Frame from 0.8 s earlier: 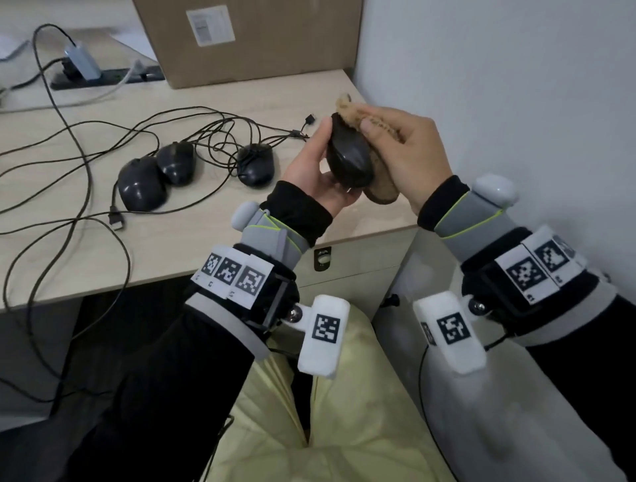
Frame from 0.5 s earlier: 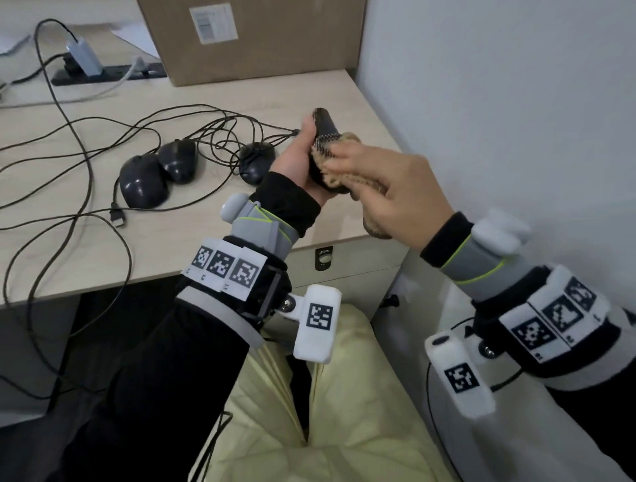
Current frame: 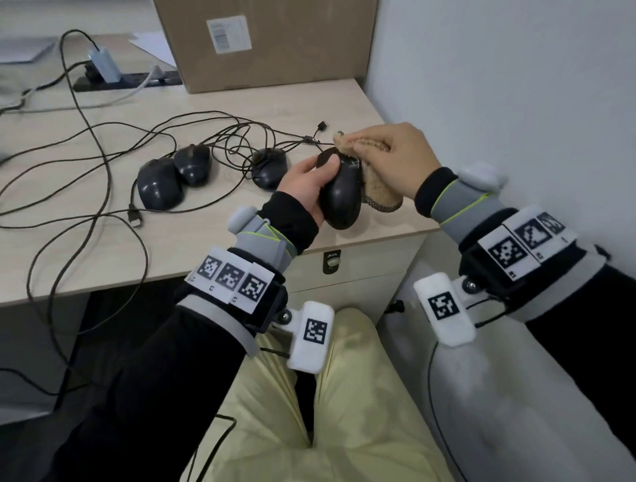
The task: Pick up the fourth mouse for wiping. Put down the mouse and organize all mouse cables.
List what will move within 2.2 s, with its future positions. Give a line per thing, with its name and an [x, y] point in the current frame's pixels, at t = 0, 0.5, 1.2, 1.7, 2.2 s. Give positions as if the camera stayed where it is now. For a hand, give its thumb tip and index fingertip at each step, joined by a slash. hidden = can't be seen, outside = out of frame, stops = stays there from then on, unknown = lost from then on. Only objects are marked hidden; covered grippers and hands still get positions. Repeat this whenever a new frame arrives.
black wireless mouse: [340, 189] [313, 149] [342, 62] [344, 86] [342, 81]
tan cloth: [375, 179] [367, 184] [375, 97] [366, 103] [377, 92]
left hand: [338, 162]/[346, 156] [301, 122]/[306, 125] [339, 47]/[339, 66] [344, 76]/[341, 92] [310, 63]/[311, 69]
right hand: [354, 145]/[342, 139] [372, 143]/[355, 138] [339, 58]/[350, 67] [349, 80]/[353, 83] [359, 65]/[362, 72]

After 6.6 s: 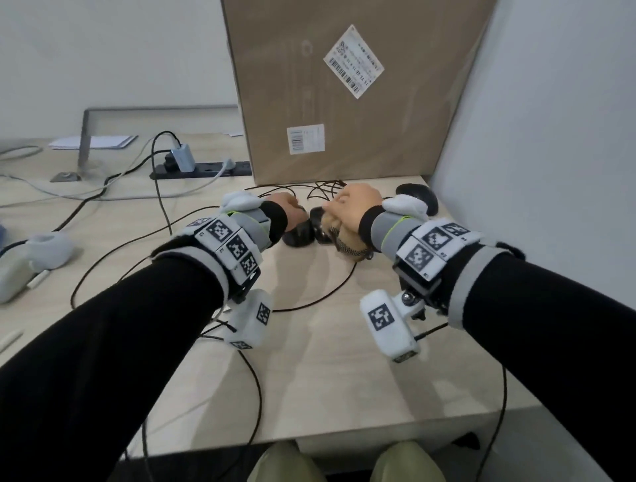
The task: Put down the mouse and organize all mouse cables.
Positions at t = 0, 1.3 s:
tan cloth: [347, 238] [473, 313]
large black wired mouse: [298, 233] [311, 241]
small black wired mouse: [321, 226] [342, 238]
left hand: [310, 211]/[300, 210] [444, 300]/[440, 279]
right hand: [324, 202]/[335, 209] [520, 311]/[504, 299]

